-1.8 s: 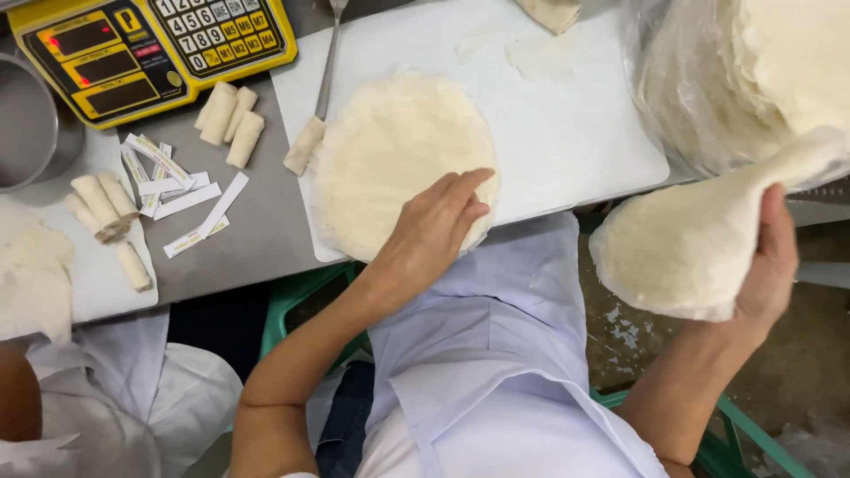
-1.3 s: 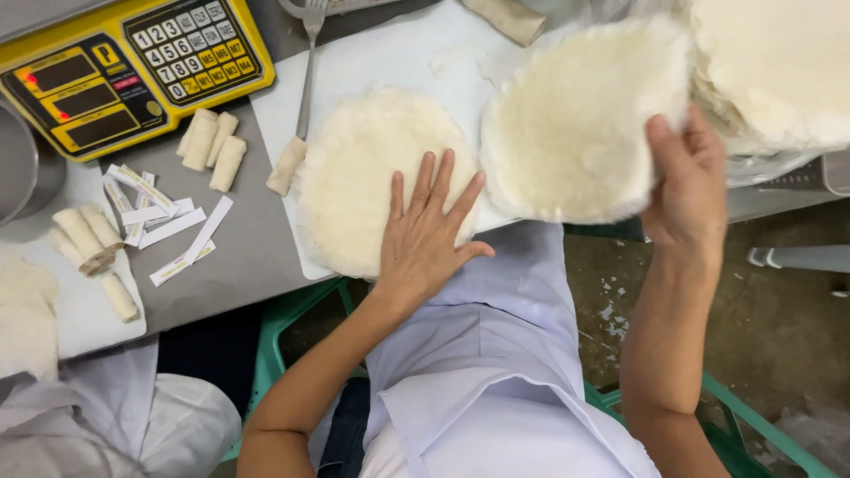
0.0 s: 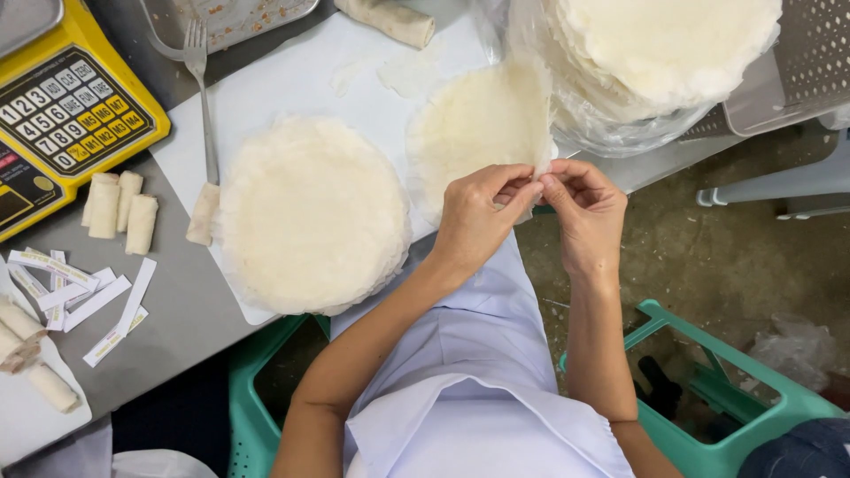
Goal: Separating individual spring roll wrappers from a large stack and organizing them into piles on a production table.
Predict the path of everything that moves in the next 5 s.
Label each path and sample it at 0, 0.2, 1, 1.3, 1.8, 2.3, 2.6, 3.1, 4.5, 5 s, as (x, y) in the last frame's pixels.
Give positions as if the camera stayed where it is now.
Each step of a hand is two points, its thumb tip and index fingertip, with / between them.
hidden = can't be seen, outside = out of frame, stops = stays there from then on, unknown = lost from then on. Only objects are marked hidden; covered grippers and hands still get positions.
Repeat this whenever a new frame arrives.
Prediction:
thin bunch of spring roll wrappers: (485, 133) (482, 132) (481, 146) (503, 193) (503, 189) (560, 205) (567, 204) (681, 211) (474, 137) (469, 138)
round spring roll wrapper: hidden hidden hidden hidden hidden (467, 198) (460, 180) (250, 179) (310, 215) (310, 215)
left hand: (536, 183)/(533, 171) (524, 177)/(531, 173) (521, 172)/(503, 134) (493, 151)/(491, 151) (494, 176)/(485, 151) (427, 151)/(422, 160) (410, 145)/(420, 173) (122, 133)/(171, 138) (482, 209)/(480, 172) (520, 186)/(519, 178)
right hand: (541, 175)/(549, 164) (540, 177)/(548, 168) (540, 184)/(538, 179) (551, 183)/(552, 178) (523, 176)/(529, 166) (617, 162)/(619, 195) (652, 162)/(612, 137) (710, 155)/(673, 123) (535, 184)/(542, 168) (527, 186)/(529, 178)

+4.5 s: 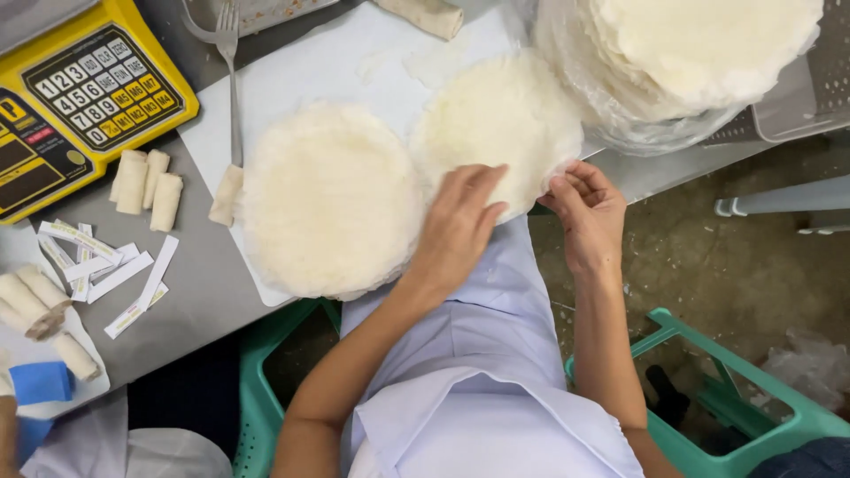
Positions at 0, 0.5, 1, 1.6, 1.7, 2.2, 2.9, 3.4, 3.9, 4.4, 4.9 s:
thin bunch of spring roll wrappers: (498, 130) (493, 131) (498, 132) (502, 132) (529, 148) (538, 165) (564, 197) (545, 194) (637, 205) (655, 206) (771, 262)
round spring roll wrapper: hidden hidden hidden hidden hidden hidden hidden hidden (506, 196) (513, 191) (282, 107)
left hand: (502, 202)/(503, 165) (542, 181)/(541, 173) (539, 182)/(540, 188) (548, 169)/(532, 143) (522, 150)/(517, 146) (502, 164)/(504, 149) (503, 144)/(501, 155) (536, 172)/(517, 152) (459, 167)/(469, 183) (455, 142)/(448, 182) (262, 59)/(281, 64)
right hand: (556, 181)/(564, 165) (548, 182)/(551, 174) (546, 183)/(559, 168) (558, 191)/(556, 184) (572, 193)/(569, 187) (564, 169)/(571, 170) (616, 160)/(611, 176) (568, 192)/(570, 199) (725, 181)/(693, 157) (752, 190)/(716, 155) (835, 245)/(827, 234)

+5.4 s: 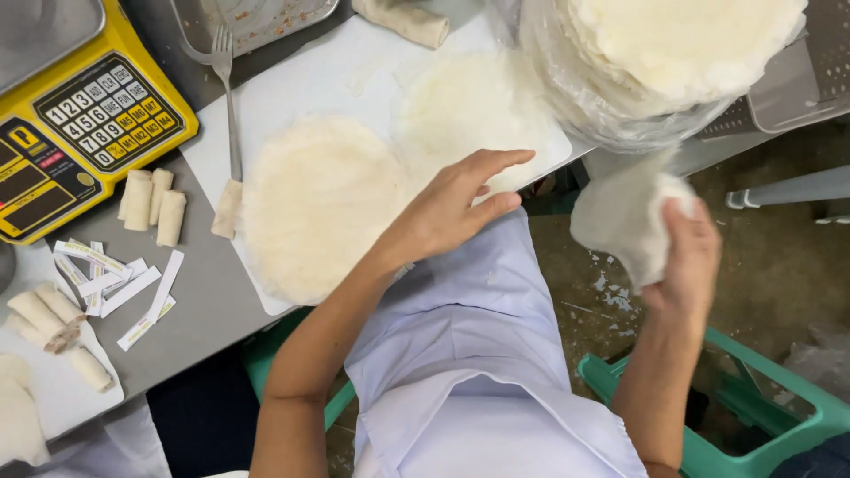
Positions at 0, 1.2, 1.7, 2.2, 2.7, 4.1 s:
thin bunch of spring roll wrappers: (632, 219) (535, 179) (524, 173) (521, 193) (468, 199) (436, 212)
left hand: (516, 195)/(529, 150) (531, 197)/(536, 182) (492, 159)/(495, 170) (502, 185)/(501, 190) (462, 166)/(456, 159) (444, 166)/(439, 151)
right hand: (664, 202)/(659, 183) (539, 188)/(541, 185) (556, 193)/(554, 199) (533, 156)/(542, 148) (488, 170)/(502, 177) (452, 146)/(456, 155)

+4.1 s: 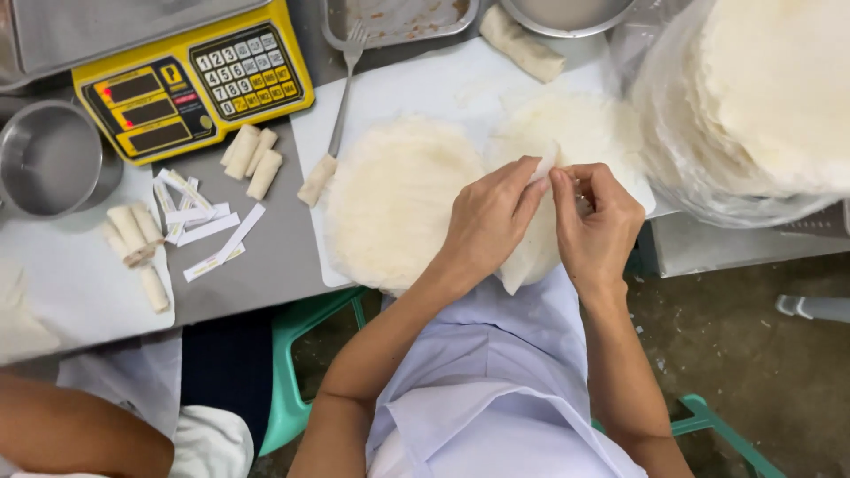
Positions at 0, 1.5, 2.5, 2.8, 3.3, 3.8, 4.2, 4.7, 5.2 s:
thin bunch of spring roll wrappers: (534, 226) (703, 246) (390, 224) (399, 196) (407, 199) stops
round spring roll wrapper: (564, 133) (564, 133) (564, 133) (564, 133) (564, 149) (562, 222) (535, 193) (532, 178) (549, 183)
right hand: (557, 170)/(558, 180) (772, 214)/(748, 194) (460, 165)/(469, 164) (468, 181)/(473, 139) (511, 205)/(514, 188) (636, 229)/(630, 224) (650, 211)/(583, 207) (583, 241)/(584, 230) (591, 242)/(597, 237)

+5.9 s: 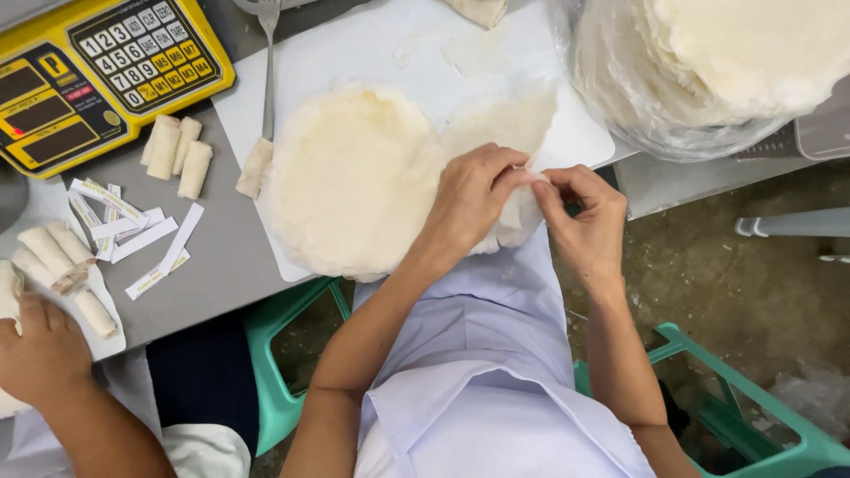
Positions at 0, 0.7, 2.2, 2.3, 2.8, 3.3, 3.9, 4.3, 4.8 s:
round spring roll wrapper: (505, 153) (509, 157) (544, 168) (550, 171) (545, 160) (545, 165) (592, 167) (606, 175) (575, 259)
round spring roll wrapper: hidden hidden (497, 160) (493, 155) (498, 149) (489, 136) (476, 118) (373, 107) (363, 149)
left hand: (532, 173)/(525, 156) (549, 176)/(534, 156) (466, 112)/(467, 131) (460, 110)/(462, 127) (504, 179)/(483, 148) (535, 143)/(523, 137) (381, 59)/(371, 95) (219, 16)/(238, 58) (331, 89)/(342, 76)
right hand: (533, 178)/(537, 177) (535, 167)/(543, 167) (631, 141)/(625, 153) (644, 146)/(633, 156) (629, 154)/(618, 152) (524, 156)/(575, 133) (637, 160)/(644, 158) (702, 166)/(685, 166) (569, 215)/(588, 247)

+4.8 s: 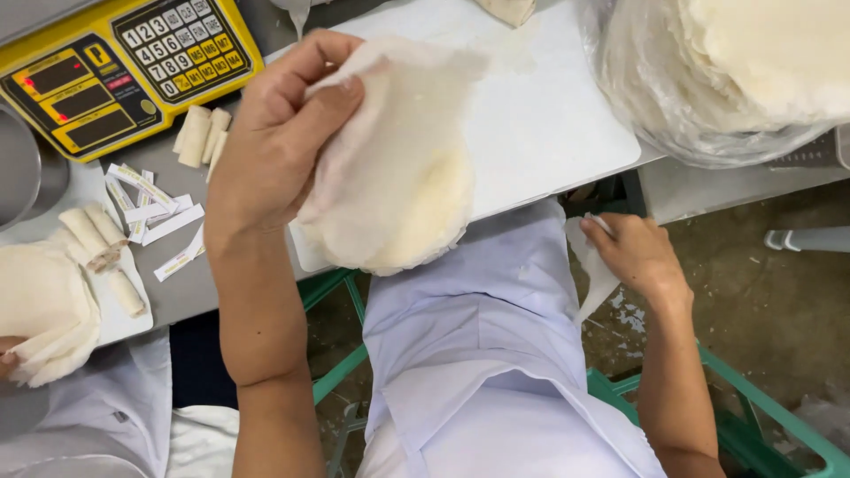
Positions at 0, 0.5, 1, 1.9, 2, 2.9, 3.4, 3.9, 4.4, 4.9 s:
round spring roll wrapper: (591, 266) (551, 246) (526, 258) (531, 256) (533, 261) (376, 147) (383, 183) (383, 176) stops
round spring roll wrapper: (388, 146) (384, 174) (369, 178) (374, 192) (374, 192) (374, 192) hidden hidden hidden hidden
left hand: (357, 88)/(368, 76) (335, 194)/(317, 108) (402, 201)/(419, 188) (417, 125)/(415, 134) (415, 120)/(417, 126) (305, 146)/(320, 137) (314, 249)/(345, 240) (449, 214)/(444, 160) (452, 216)/(446, 161) (439, 228)/(446, 182)
right hand: (587, 221)/(605, 254) (551, 228)/(563, 256) (522, 239)/(523, 254) (527, 242)/(529, 262) (523, 247)/(525, 265) (451, 137)/(453, 135) (455, 228)/(435, 227) (686, 76)/(784, 3) (692, 39)/outside outside

